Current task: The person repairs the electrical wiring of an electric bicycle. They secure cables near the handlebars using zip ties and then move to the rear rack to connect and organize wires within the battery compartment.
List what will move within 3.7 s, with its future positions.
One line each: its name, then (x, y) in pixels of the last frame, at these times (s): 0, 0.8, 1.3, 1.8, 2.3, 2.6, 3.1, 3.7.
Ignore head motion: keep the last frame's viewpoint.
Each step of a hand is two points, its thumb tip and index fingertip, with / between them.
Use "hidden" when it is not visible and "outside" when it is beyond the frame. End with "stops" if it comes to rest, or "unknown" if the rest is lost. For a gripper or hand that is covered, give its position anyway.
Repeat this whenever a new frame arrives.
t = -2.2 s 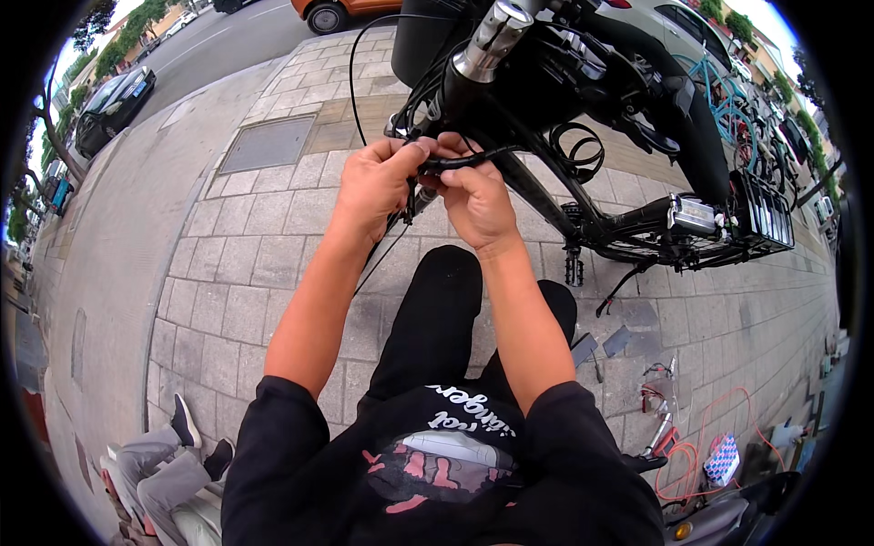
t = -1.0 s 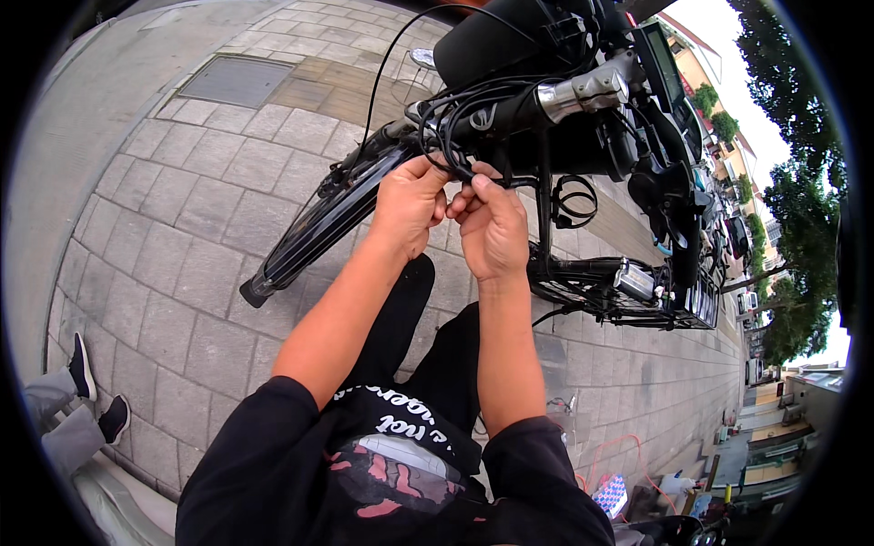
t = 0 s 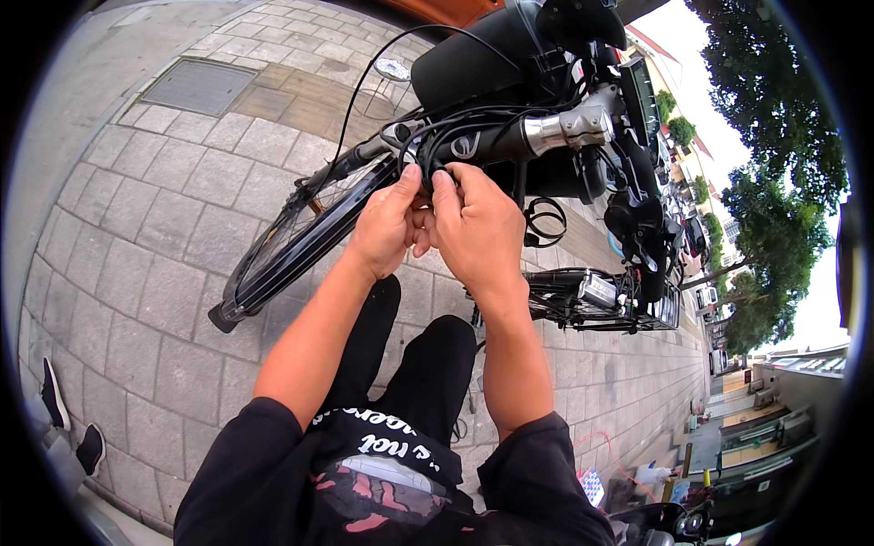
black spiral cable wrap: (426, 188) (481, 162) (406, 213) (452, 157) (381, 206) (376, 210) stops
left hand: (410, 166)/(442, 196) (425, 181)/(442, 191) (418, 180)/(424, 184) (421, 202)/(425, 187) (413, 206)/(419, 183) (423, 212)/(421, 179) (418, 208)/(422, 192) (412, 205)/(414, 193)
right hand: (444, 176)/(451, 179) (459, 203)/(462, 183) (436, 209)/(437, 186) (455, 199)/(452, 175) (411, 217)/(407, 193) (416, 218)/(410, 191) (435, 251)/(426, 232) (453, 310)/(448, 300)

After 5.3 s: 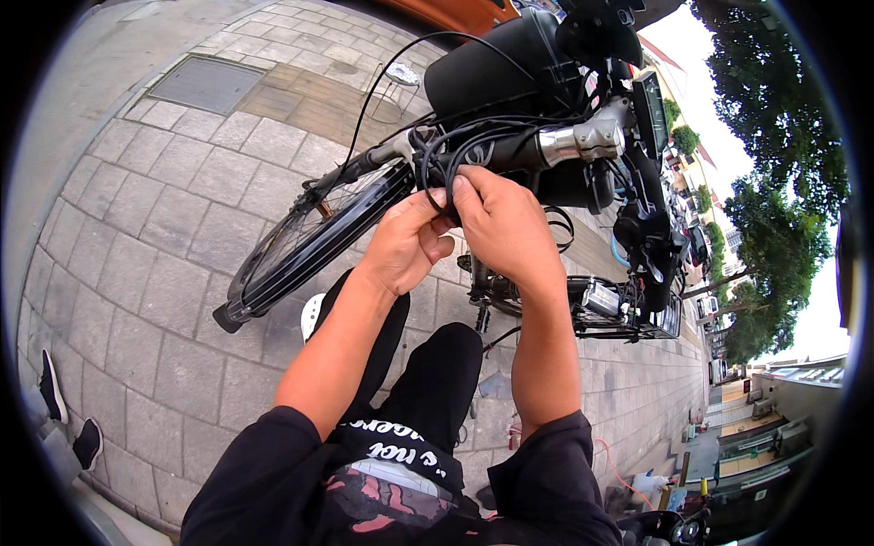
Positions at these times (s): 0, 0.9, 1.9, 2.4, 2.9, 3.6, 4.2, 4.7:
black spiral cable wrap: (448, 198) (504, 174) (426, 197) (429, 180) (425, 191) (442, 192) (467, 207) (472, 183)
left hand: (439, 192)/(457, 190) (447, 201)/(455, 190) (437, 191)/(442, 190) (431, 185)/(439, 192) (432, 182)/(438, 185) (440, 203)/(453, 200) (449, 195)/(455, 185) (449, 198)/(463, 186)
right hand: (465, 180)/(462, 194) (488, 184)/(487, 179) (443, 195)/(443, 163) (466, 198)/(460, 179) (465, 201)/(448, 184) (468, 190)/(464, 171) (490, 190)/(501, 157) (470, 172)/(472, 187)

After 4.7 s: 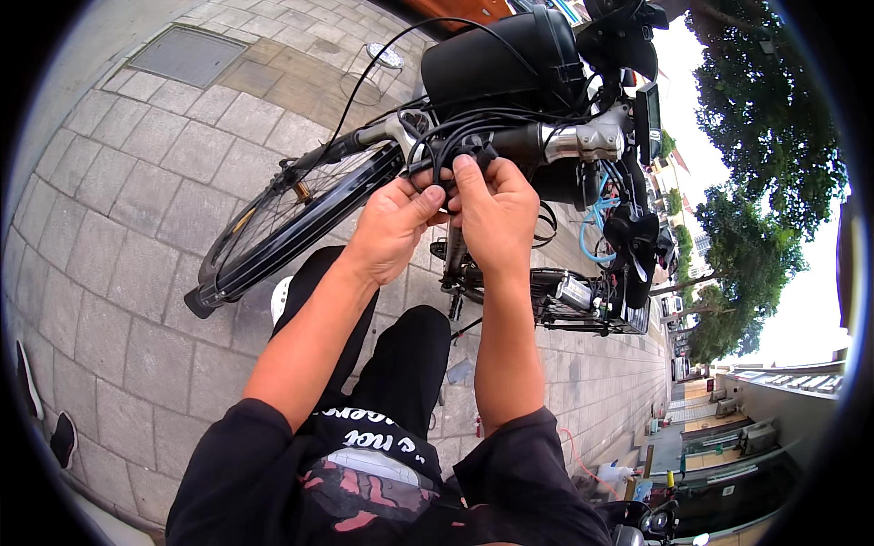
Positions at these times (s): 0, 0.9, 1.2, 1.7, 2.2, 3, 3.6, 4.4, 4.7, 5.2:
black spiral cable wrap: (462, 171) (421, 142) (456, 127) (462, 171) (447, 176) (428, 181) (425, 173) (410, 166) (427, 157) (430, 162)
left hand: (437, 184)/(451, 173) (424, 164)/(421, 167) (428, 172)/(428, 160) (424, 168)/(426, 155) (420, 165)/(417, 156) (420, 159)/(423, 173) (428, 160)/(434, 175) (436, 165)/(434, 175) (412, 158)/(424, 163) (410, 158)/(429, 143)
right hand: (462, 159)/(461, 174) (436, 144)/(430, 120) (435, 139)/(433, 117) (444, 163)/(443, 151) (437, 168)/(435, 156) (459, 183)/(451, 163) (454, 165)/(444, 171) (452, 161)/(433, 172) (465, 158)/(450, 155) (462, 164)/(461, 149)

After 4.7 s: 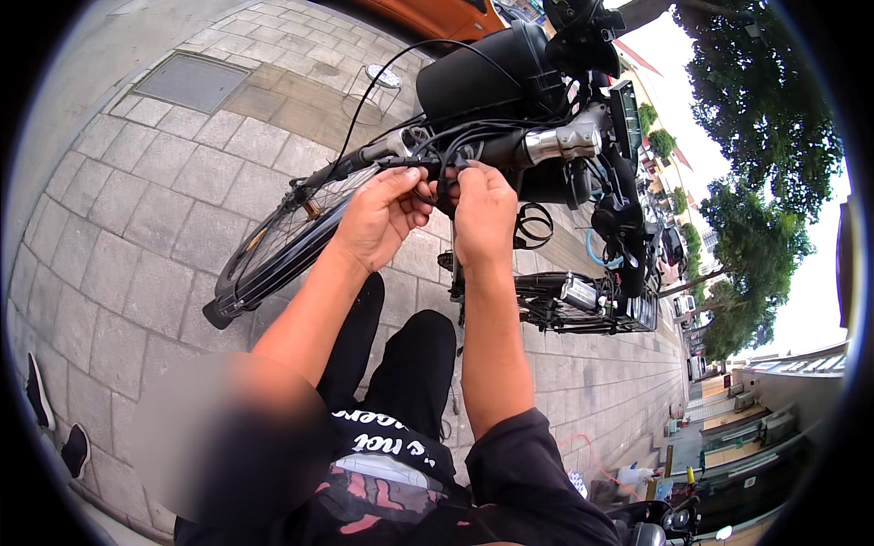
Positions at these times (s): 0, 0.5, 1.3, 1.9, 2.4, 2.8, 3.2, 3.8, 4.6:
left hand: (413, 170)/(424, 174) (411, 170)/(428, 156) (421, 188)/(420, 177) (417, 174)/(420, 157) (412, 173)/(411, 157) (413, 176)/(417, 174) (420, 168)/(430, 174) (424, 167)/(432, 171) (429, 186)/(432, 189)
right hand: (461, 168)/(447, 166) (458, 174)/(457, 160) (450, 184)/(434, 187) (446, 188)/(439, 204) (443, 193)/(442, 171) (436, 193)/(437, 166) (437, 181)/(443, 164) (439, 178)/(441, 160) (451, 180)/(445, 179)

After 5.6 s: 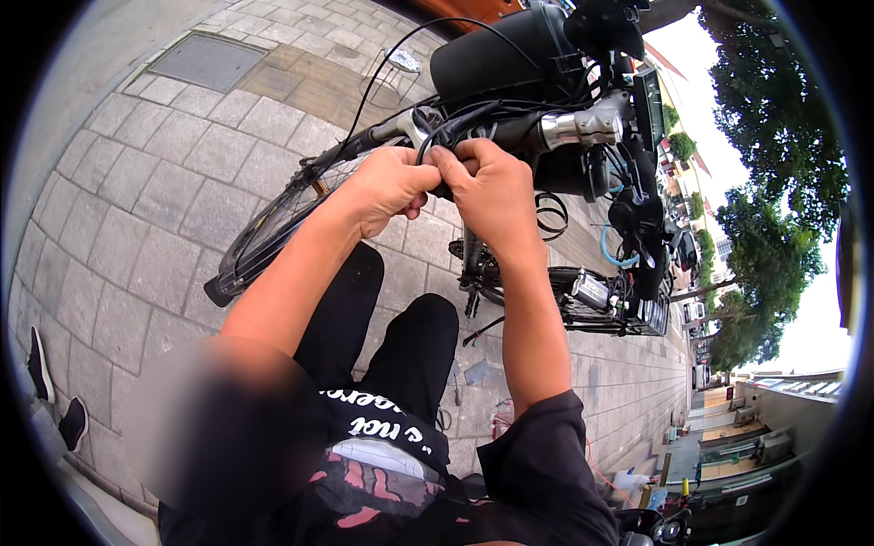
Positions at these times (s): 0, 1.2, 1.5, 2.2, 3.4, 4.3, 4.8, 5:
black spiral cable wrap: (448, 143) (434, 186) (429, 181) (459, 159) (435, 183) (391, 168) (422, 155) (418, 156)
left hand: (443, 173)/(438, 179) (422, 202)/(414, 190) (410, 190)/(404, 189) (439, 157)/(442, 147) (431, 168)/(424, 160) (430, 176)/(441, 171) stops
right hand: (451, 153)/(461, 165) (463, 175)/(451, 167) (462, 182)/(454, 163) (470, 166)/(466, 162) (504, 152)/(467, 159) (399, 185)/(407, 161) (464, 170)/(456, 156) (460, 176)/(453, 161)

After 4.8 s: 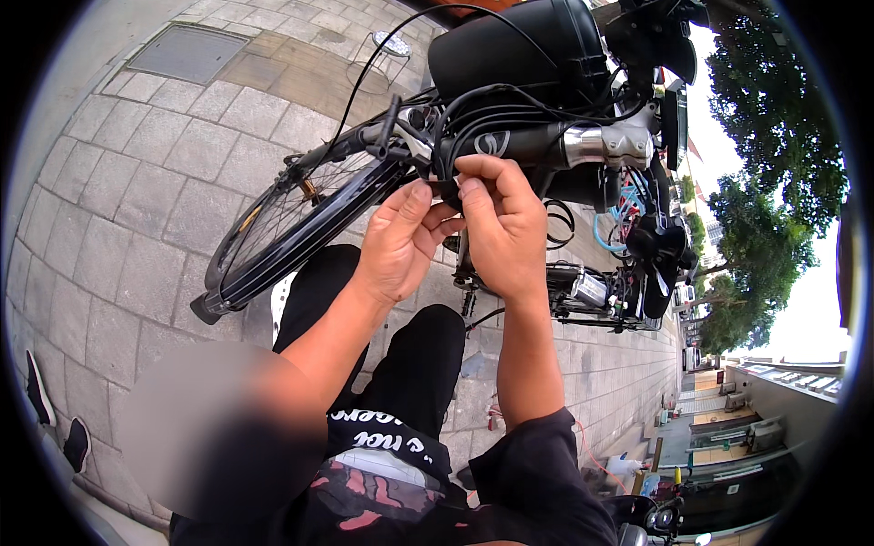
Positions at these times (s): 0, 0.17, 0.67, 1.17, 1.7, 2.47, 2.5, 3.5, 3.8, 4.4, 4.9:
black spiral cable wrap: (417, 164) (412, 165) (433, 177) (455, 191) (482, 169) (444, 185) (444, 186) (438, 164) (449, 183) (470, 167) (482, 160)
left hand: (421, 190)/(443, 176) (421, 191)/(443, 182) (428, 179)/(444, 178) (439, 171)/(460, 172) (452, 186)/(456, 164) (422, 160)/(439, 169) (421, 160)/(439, 168) (448, 171)/(452, 184) (454, 169)/(458, 181) (454, 209)/(468, 173) (462, 204)/(479, 185)
right hand: (465, 183)/(457, 165) (461, 189)/(453, 171) (470, 193)/(460, 171) (469, 176)/(464, 163) (461, 181)/(464, 179) (480, 169)/(469, 151) (477, 167)/(468, 150) (473, 170)/(469, 169) (478, 169)/(467, 172) (488, 159)/(506, 131) (510, 161)/(521, 132)

